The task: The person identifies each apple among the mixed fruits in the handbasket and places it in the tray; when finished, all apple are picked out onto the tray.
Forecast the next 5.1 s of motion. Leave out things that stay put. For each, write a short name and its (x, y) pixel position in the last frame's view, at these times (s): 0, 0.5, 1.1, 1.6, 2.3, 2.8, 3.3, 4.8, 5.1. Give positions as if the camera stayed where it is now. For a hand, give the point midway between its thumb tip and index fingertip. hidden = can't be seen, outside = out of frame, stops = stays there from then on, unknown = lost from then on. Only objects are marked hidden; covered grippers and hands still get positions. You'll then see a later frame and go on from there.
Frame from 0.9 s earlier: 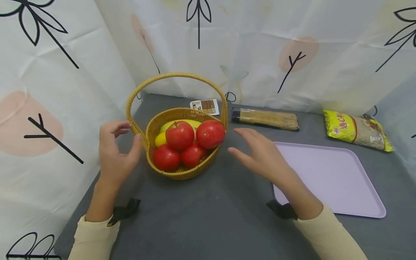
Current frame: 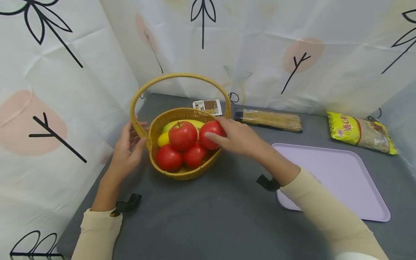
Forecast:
red apple: (212, 135) (211, 135) (212, 137) (213, 138) (217, 138) (223, 140) (236, 140) (283, 147) (282, 146)
left hand: (141, 131) (145, 136) (147, 139) stops
right hand: (208, 128) (203, 132) (206, 138) (210, 140) (214, 136) (220, 141) (231, 143) (281, 147) (280, 146)

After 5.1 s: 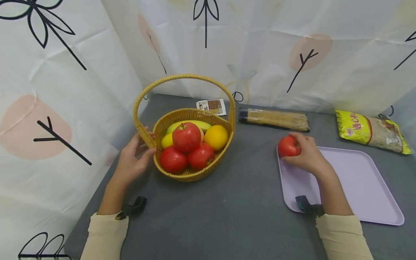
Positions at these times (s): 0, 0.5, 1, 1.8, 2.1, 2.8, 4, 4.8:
red apple: (187, 137) (187, 137) (187, 137) (187, 137) (187, 137) (186, 137) (189, 138) (198, 146)
right hand: (287, 147) (287, 146) (272, 144) (212, 145) (193, 141) (184, 135) (186, 138) (192, 147)

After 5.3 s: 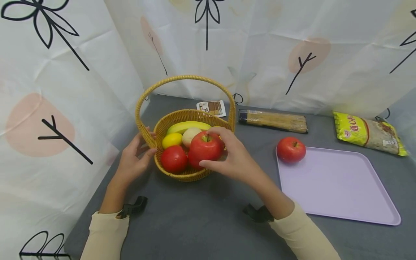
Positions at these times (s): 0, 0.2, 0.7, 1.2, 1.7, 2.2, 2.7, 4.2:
red apple: (207, 148) (208, 149) (214, 147) (220, 147) (227, 145) (242, 145) (255, 149) (310, 138)
right hand: (203, 148) (205, 149) (212, 149) (218, 148) (224, 148) (242, 149) (256, 151) (315, 139)

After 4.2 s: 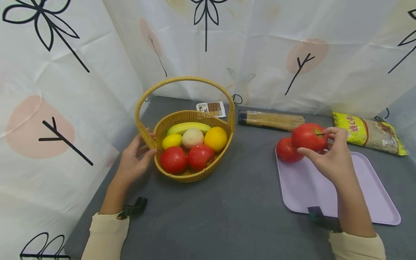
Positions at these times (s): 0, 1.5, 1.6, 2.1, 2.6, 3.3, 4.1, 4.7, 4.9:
red apple: (309, 138) (320, 154) (320, 154) (319, 154) (319, 154) (314, 152) stops
right hand: (314, 139) (321, 154) (321, 154) (321, 153) (323, 151) (289, 142) (198, 158) (194, 155) (194, 154)

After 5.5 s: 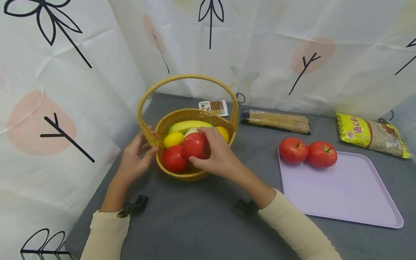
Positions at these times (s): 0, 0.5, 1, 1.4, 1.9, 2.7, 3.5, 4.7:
red apple: (196, 147) (189, 148) (184, 144) (179, 144) (184, 147) (174, 143) (172, 145) (172, 146)
right hand: (193, 146) (187, 146) (178, 142) (174, 141) (180, 146) (169, 141) (166, 146) (169, 153)

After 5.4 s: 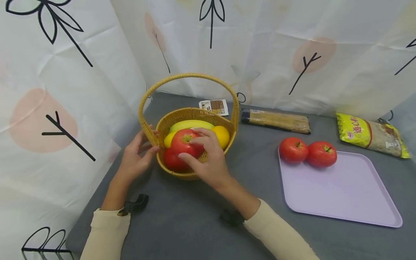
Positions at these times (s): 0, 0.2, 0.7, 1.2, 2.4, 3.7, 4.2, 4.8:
red apple: (187, 144) (195, 143) (216, 141) (229, 138) (262, 138) (320, 136) (349, 137) (370, 148)
right hand: (184, 150) (193, 149) (214, 146) (228, 142) (263, 143) (326, 136) (357, 134) (383, 139)

